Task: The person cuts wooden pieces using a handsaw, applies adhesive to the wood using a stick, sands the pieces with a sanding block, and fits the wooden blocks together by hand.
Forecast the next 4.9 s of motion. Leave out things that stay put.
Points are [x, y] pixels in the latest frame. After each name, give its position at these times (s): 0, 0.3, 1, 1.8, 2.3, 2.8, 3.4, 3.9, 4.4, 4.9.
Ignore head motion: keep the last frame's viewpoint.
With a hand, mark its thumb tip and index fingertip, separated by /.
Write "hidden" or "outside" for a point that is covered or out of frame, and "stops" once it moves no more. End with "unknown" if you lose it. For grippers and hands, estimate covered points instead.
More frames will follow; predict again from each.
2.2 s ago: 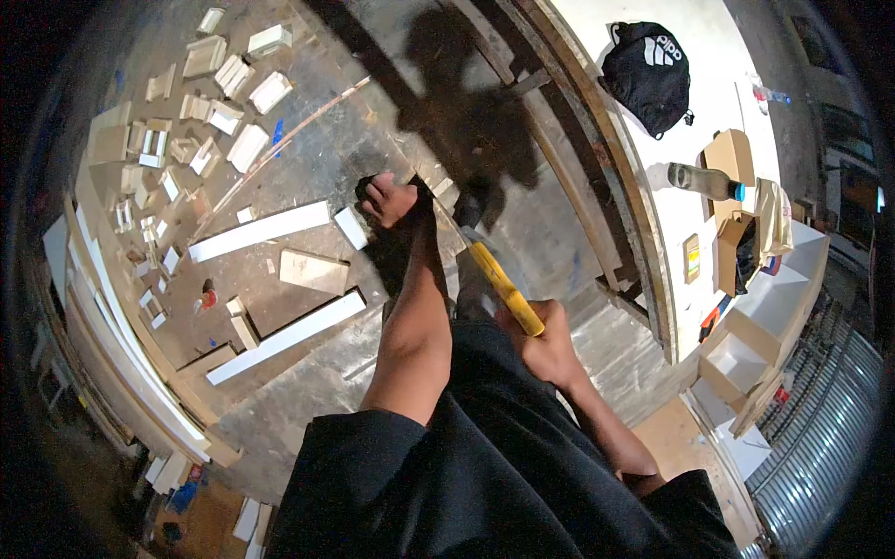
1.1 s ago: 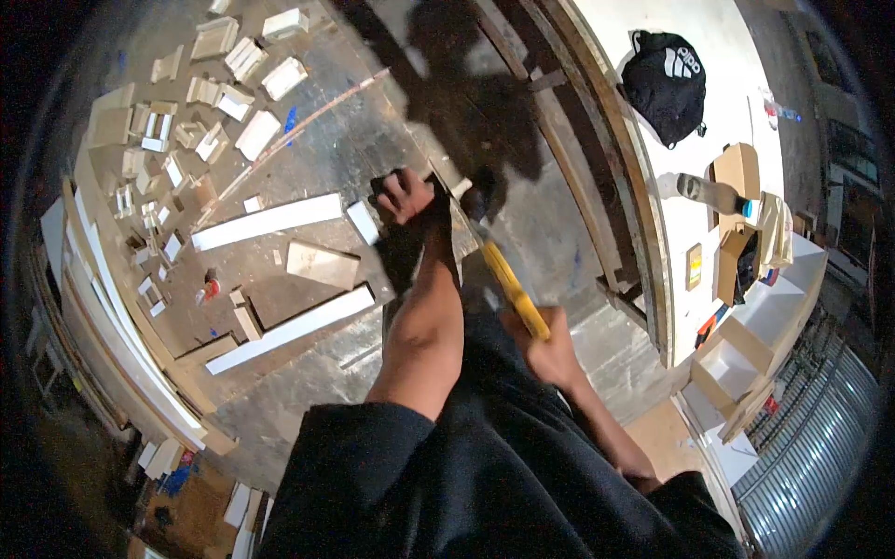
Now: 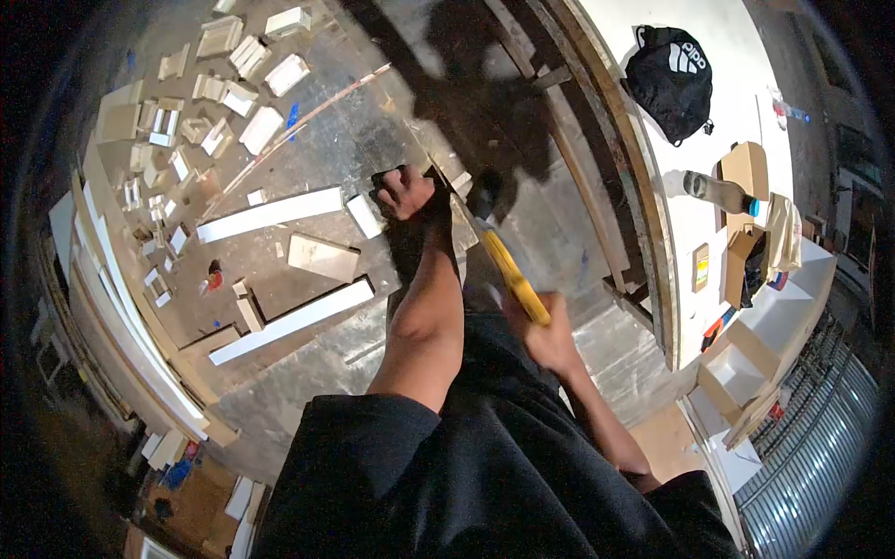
handsaw with yellow handle: [491, 239] [493, 243] [494, 251] [497, 249] [501, 250] [488, 244] [480, 236] [478, 234] [477, 225] [470, 221]
right hand: [499, 303]/[509, 301] [510, 317]/[523, 315] [511, 323]/[520, 331] [516, 321]/[521, 327] [518, 323]/[523, 323] [505, 311]/[511, 317] [490, 302]/[502, 315] [493, 309]/[502, 315] [491, 292]/[494, 298] [492, 286]/[494, 295]

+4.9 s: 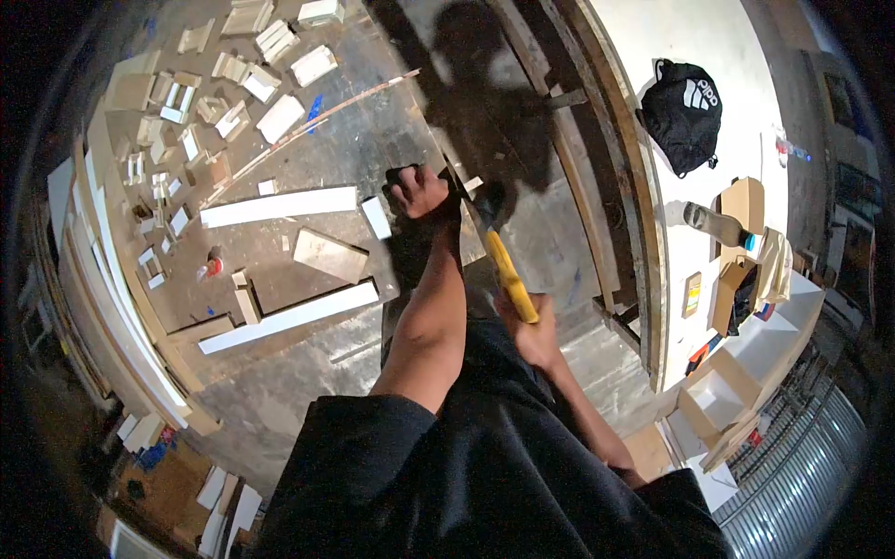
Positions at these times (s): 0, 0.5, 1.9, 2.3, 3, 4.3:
handsaw with yellow handle: [491, 236] [497, 249] [521, 189] [515, 186] [538, 236] [339, 252]
small wood piece: [473, 183] [472, 184] [508, 207] [509, 214] [477, 297] [308, 349]
small wood piece: hidden hidden [444, 203] [444, 211] [366, 306] [224, 383]
left hand: [434, 179]/[429, 177] [434, 179]/[426, 178] [411, 190]/[408, 171] [445, 209]/[435, 202] [362, 325]/[361, 311] [228, 393]/[221, 382]
right hand: [507, 300]/[507, 309] [510, 320]/[511, 328] [516, 208]/[519, 208] [514, 219]/[518, 205] [476, 311]/[494, 299] [306, 340]/[299, 332]

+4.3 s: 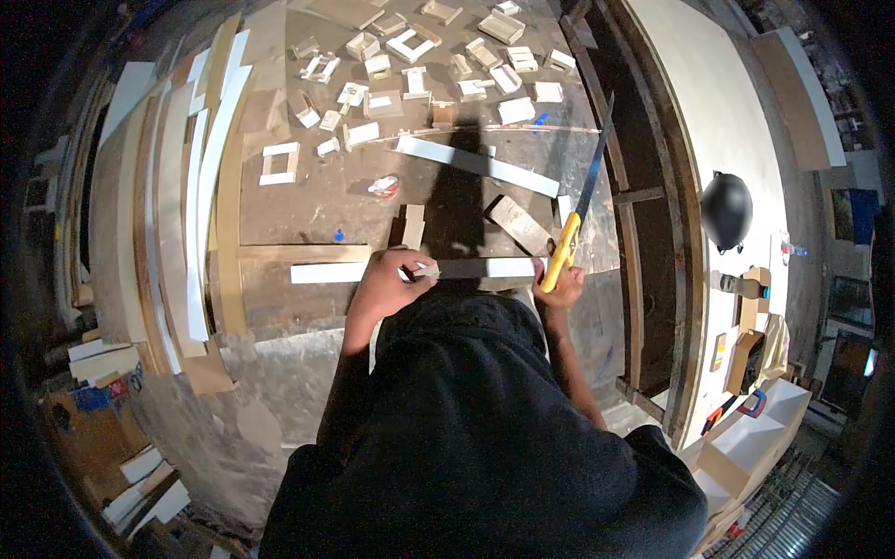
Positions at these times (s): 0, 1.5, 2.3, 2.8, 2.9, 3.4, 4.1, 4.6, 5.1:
handsaw with yellow handle: [583, 204] [482, 174] stops
small wood piece: [540, 266] [530, 248] [480, 252] [405, 228] [401, 228] [378, 228] [351, 232] [341, 221] [341, 225]
small wood piece: [427, 270] [497, 259] [468, 220] stops
oblong wooden block assembly: [413, 233] [413, 233] [383, 229] [373, 248] [370, 253] [346, 258] [318, 261] [322, 277] [329, 277]
left hand: [432, 280]/[430, 264] [510, 262]/[497, 243] [392, 241]/[385, 228] [380, 267]/[369, 226] [373, 273]/[363, 228] [349, 272]/[338, 232] [324, 271]/[300, 217] [300, 266]/[313, 241] [314, 263]/[328, 243]
right hand: [537, 259]/[550, 242] [529, 254]/[520, 240] [486, 262]/[487, 259] [418, 243]/[415, 229] [418, 244]/[409, 230] [385, 243]/[387, 225] [365, 248]/[368, 228] [371, 246]/[363, 224] [361, 245]/[361, 228]

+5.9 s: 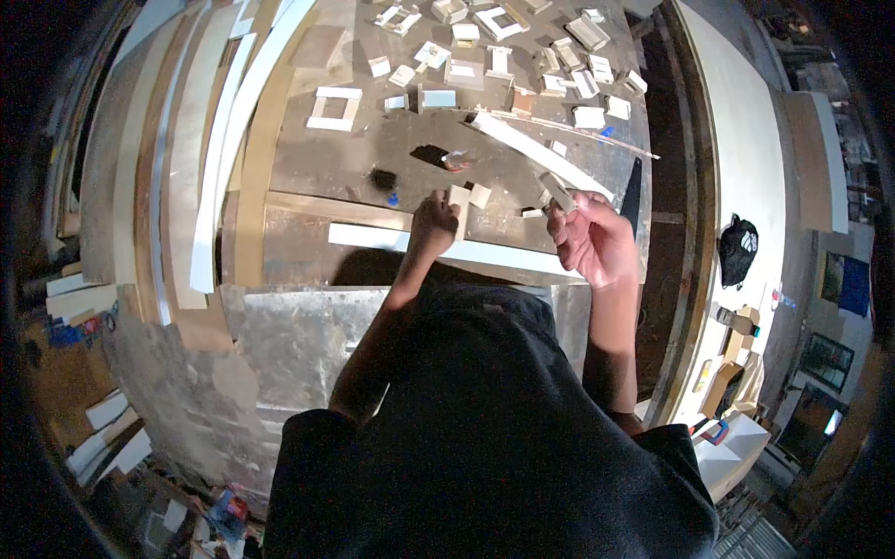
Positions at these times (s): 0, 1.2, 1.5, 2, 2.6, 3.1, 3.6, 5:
small wood piece: [557, 191] [490, 191] [494, 197] [473, 192] [425, 202] [420, 209] [413, 210] [437, 170]
flat glue stick: hidden hidden hidden hidden [527, 175] [484, 169] [475, 160] [461, 157]
left hand: [453, 205]/[446, 198] [488, 201]/[484, 179] [488, 205]/[488, 186] [471, 202]/[469, 186] [422, 207]/[422, 196] [417, 216]/[416, 202] [411, 215]/[409, 208] [446, 169]/[436, 167]
right hand: [583, 192]/[560, 209] [505, 189]/[506, 189] [509, 187]/[513, 189] [494, 193]/[492, 191] [532, 174]/[530, 176] [493, 167]/[491, 164] [489, 155]/[492, 162] [468, 155]/[474, 155]

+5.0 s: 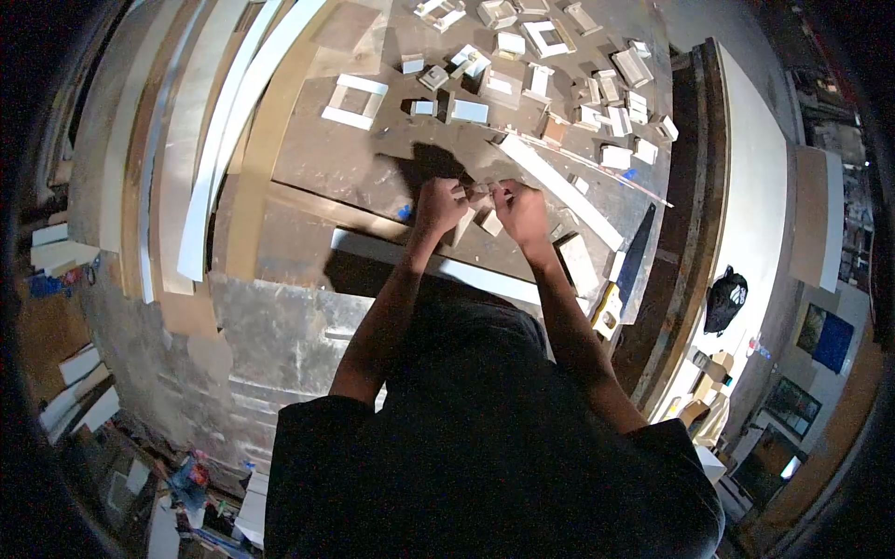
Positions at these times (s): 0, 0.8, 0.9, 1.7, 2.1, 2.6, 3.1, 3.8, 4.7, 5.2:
small wood piece: [459, 194] [455, 198] [455, 198] [488, 215] [514, 233] [547, 279] [556, 296] [551, 301] [545, 329] [514, 328]
flat glue stick: [488, 189] [501, 191] [504, 190] [579, 209] [599, 237] [617, 290] [600, 316] [600, 330] [592, 344] [559, 343]
left hand: [468, 195]/[458, 191] [468, 194]/[460, 192] [469, 195]/[459, 196] [468, 209]/[487, 202] [507, 235]/[503, 235] [544, 283]/[547, 263] [553, 304]/[546, 277] [549, 310]/[538, 292] [546, 341]/[526, 324] [524, 338]/[496, 324]
right hand: [497, 188]/[502, 188] [517, 183]/[514, 194] [524, 181]/[521, 192] [601, 221]/[601, 222] [615, 265]/[628, 269] [626, 321]/[643, 327] [612, 375]/[632, 375] [611, 383]/[628, 387] [607, 385]/[618, 392] [579, 393]/[593, 401]

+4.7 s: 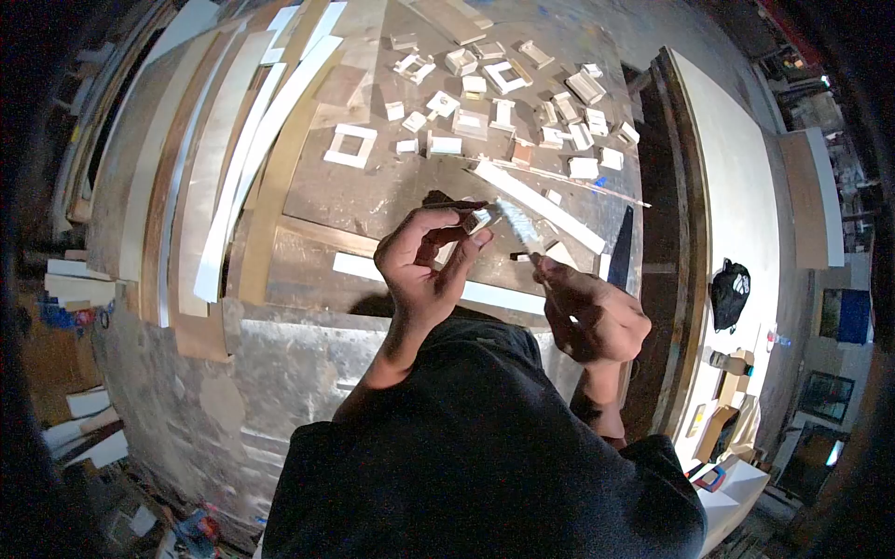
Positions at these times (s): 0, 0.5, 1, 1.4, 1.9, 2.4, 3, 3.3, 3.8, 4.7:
small wood piece: [477, 221] [447, 214] [434, 199] [440, 198] [439, 204] [446, 210] [447, 215] [453, 216] [452, 219] [463, 224]
flat glue stick: [527, 239] [492, 233] [477, 216] [483, 215] [483, 224] [502, 218] [493, 225] [504, 222] [511, 245] [507, 264]
left hand: [480, 232]/[460, 219] [458, 224]/[432, 212] [436, 212]/[417, 199] [441, 212]/[423, 199] [440, 218]/[419, 206] [441, 224]/[423, 211] [447, 232]/[428, 219] [449, 232]/[431, 219] [440, 229]/[435, 207] [450, 224]/[462, 212]
right hand: [559, 283]/[568, 282] [528, 286]/[539, 285] [513, 267]/[521, 265] [520, 268]/[527, 259] [518, 273]/[534, 277] [532, 269]/[540, 270] [531, 280]/[533, 265] [531, 274]/[532, 259] [542, 298]/[550, 294] [545, 314]/[550, 306]

